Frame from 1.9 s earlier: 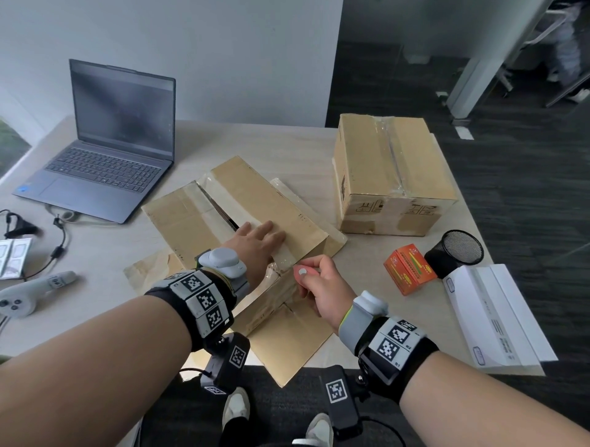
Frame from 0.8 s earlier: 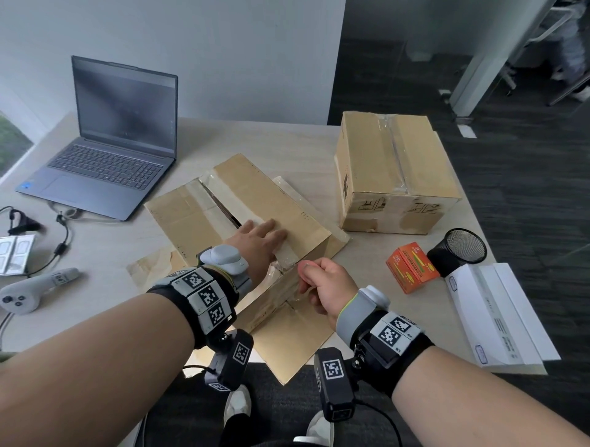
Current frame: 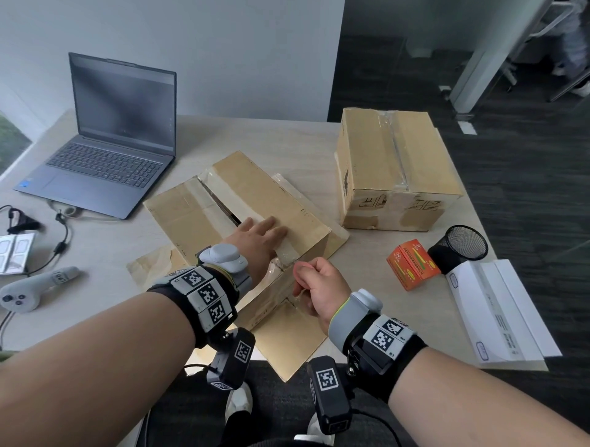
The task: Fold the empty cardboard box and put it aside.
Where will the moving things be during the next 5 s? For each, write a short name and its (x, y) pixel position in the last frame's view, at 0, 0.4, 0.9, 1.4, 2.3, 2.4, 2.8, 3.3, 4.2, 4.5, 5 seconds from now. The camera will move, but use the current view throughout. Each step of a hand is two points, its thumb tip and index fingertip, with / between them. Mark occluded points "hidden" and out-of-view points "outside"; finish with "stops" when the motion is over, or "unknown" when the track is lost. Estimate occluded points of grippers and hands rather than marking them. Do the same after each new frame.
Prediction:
small pink utility knife: (299, 269) (298, 270) (293, 271) (288, 276) (298, 269) (295, 270) (292, 271) (289, 271) (307, 269) (309, 268) (304, 269)
left hand: (274, 250)/(284, 222) (273, 250)/(284, 223) (271, 249)/(282, 222) (275, 248)/(280, 223) (276, 247)/(281, 223) (276, 248)/(280, 224) (274, 248)/(280, 223) (274, 248)/(280, 223) (257, 259)/(265, 250) (262, 252)/(269, 246) (271, 263)/(266, 240)
right hand: (299, 267)/(303, 277) (298, 270)/(302, 279) (293, 271)/(300, 279) (290, 276)/(293, 283) (298, 270)/(301, 278) (296, 270)/(299, 280) (294, 274)/(296, 279) (291, 273)/(295, 280) (305, 270)/(308, 275) (308, 268)/(313, 274) (303, 265)/(307, 274)

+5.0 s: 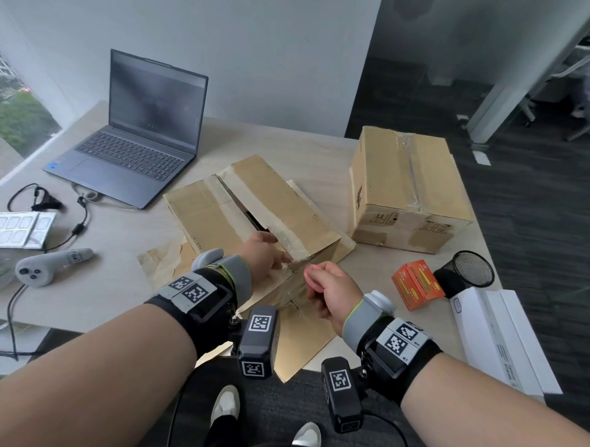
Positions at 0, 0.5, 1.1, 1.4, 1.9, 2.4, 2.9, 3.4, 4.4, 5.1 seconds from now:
brown cardboard box with loose flaps: (256, 230) (254, 230) (239, 240) (230, 248) (224, 269) (201, 271) (213, 254) (216, 262) stops
small pink utility knife: (311, 275) (303, 280) (282, 241) (291, 243) (253, 244) (209, 223) (176, 204) (187, 209) (181, 218) (177, 223)
left hand: (279, 265)/(276, 243) (265, 259)/(277, 246) (206, 211)/(199, 183) (207, 227)/(204, 182) (210, 236)/(206, 234) (203, 207)/(224, 214) (182, 206)/(180, 210) (193, 208)/(195, 209) (188, 221)/(187, 222) (183, 231)/(182, 231)
right hand: (310, 271)/(314, 280) (298, 276)/(314, 287) (275, 236)/(281, 249) (285, 241)/(290, 253) (251, 243)/(247, 240) (210, 216)/(217, 223) (228, 239)/(235, 245) (193, 257)/(229, 249) (191, 255)/(211, 246) (194, 258)/(210, 246)

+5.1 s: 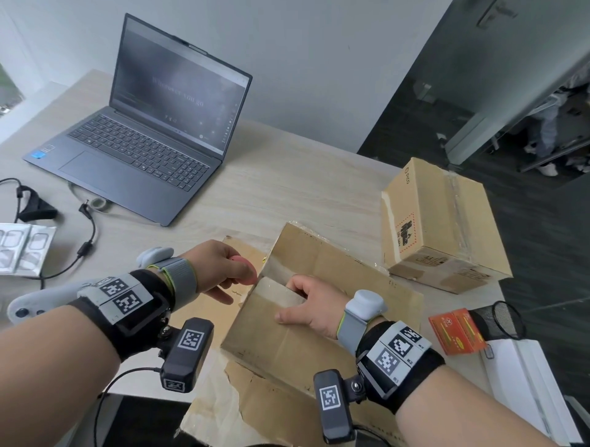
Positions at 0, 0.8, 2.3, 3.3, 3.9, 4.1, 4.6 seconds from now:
brown cardboard box with loose flaps: (304, 327) (297, 324) (298, 326) (300, 328) (356, 362) (367, 368) (386, 446)
small pink utility knife: (244, 268) (238, 253) (227, 264) hidden hidden hidden hidden
left hand: (252, 279)/(249, 279) (249, 253)/(250, 257) (238, 263)/(238, 266) (268, 260)/(264, 263) (340, 400)/(332, 323) (346, 412)/(342, 324) (358, 408)/(347, 356)
right hand: (273, 317)/(291, 303) (296, 295)/(292, 246) (302, 299)/(294, 246) (302, 291)/(304, 261) (419, 326)/(410, 320) (431, 353)/(420, 332) (439, 375)/(424, 357)

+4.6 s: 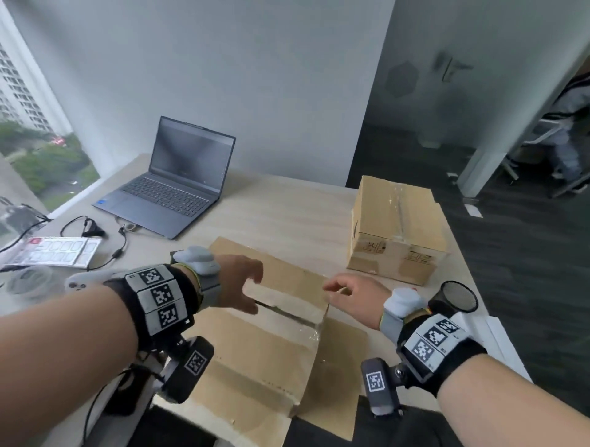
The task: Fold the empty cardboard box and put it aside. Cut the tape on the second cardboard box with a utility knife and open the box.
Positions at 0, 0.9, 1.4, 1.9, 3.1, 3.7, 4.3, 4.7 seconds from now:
brown cardboard box with loose flaps: (267, 327) (274, 309) (260, 313) (267, 323) (225, 198) (265, 317) (264, 331) (279, 342)
left hand: (256, 310)/(257, 282) (269, 308)/(265, 305) (254, 367)/(261, 331) (246, 308)/(233, 266) (160, 162)/(192, 175) (180, 321)/(163, 342) (234, 317)/(242, 281) (286, 278)/(284, 271)
right hand: (323, 292)/(320, 286) (315, 313)/(311, 283) (279, 327)/(276, 314) (261, 317)/(275, 312) (329, 286)/(293, 243) (285, 376)/(293, 372) (322, 339)/(326, 328) (343, 289)/(351, 284)

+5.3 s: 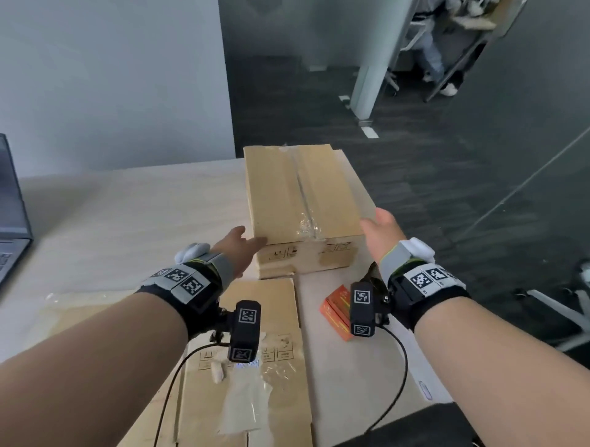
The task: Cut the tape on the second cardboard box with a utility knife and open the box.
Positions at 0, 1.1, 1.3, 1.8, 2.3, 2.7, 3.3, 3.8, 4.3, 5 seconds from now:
taped brown cardboard box: (302, 207) (225, 230) (212, 257) (194, 253) stops
small orange box: (337, 312) (337, 312) (337, 312) (337, 312) (337, 312) (361, 301) (325, 221) (318, 209) (313, 207) (313, 207)
black mesh pen cup: (382, 279) (382, 279) (382, 279) (382, 279) (382, 279) (354, 258) (298, 197) (297, 184) (305, 180) (306, 184)
bunch of long white boxes: (426, 373) (426, 373) (426, 373) (426, 373) (426, 373) (414, 293) (360, 214) (343, 188) (343, 189) (352, 192)
left hand: (264, 235)/(242, 227) (171, 258)/(159, 253) (150, 293)/(132, 289) (234, 303)/(236, 257) (339, 320)/(383, 287) (349, 302)/(375, 278) (333, 229)/(325, 198) (329, 213)/(323, 179) (330, 201)/(318, 172) (170, 225)/(154, 210)
right hand: (363, 220)/(368, 213) (264, 246)/(264, 252) (246, 279)/(254, 277) (317, 304)/(329, 281) (405, 348)/(427, 295) (398, 307)/(404, 260) (346, 221)/(362, 192) (331, 192)/(348, 168) (336, 176)/(349, 161) (228, 240)/(220, 223)

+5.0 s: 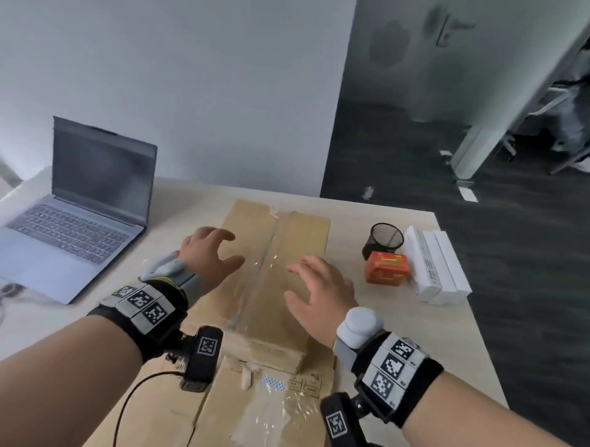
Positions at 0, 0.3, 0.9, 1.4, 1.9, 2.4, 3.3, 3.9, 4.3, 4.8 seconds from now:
taped brown cardboard box: (263, 281) (245, 280) (226, 279) (223, 281) (227, 293) (232, 305) (236, 327) (250, 353) (240, 345) (238, 335)
small pink utility knife: hidden hidden outside (46, 336) (102, 285) (238, 290) (277, 299) (276, 313) (251, 274) (242, 257)
left hand: (241, 257)/(232, 238) (114, 303)/(110, 294) outside outside/(1, 382) (92, 294)/(115, 282) (242, 294)/(245, 281) (215, 311)/(219, 307) (235, 291)/(225, 269) (230, 287)/(226, 268) (233, 286)/(227, 262)
right hand: (288, 290)/(285, 269) (189, 317)/(206, 276) (175, 323)/(188, 273) (176, 325)/(187, 274) (185, 363)/(188, 304) (226, 298)/(237, 294) (270, 299)/(275, 285) (266, 307)/(269, 305) (245, 269)/(245, 278) (238, 254)/(240, 254)

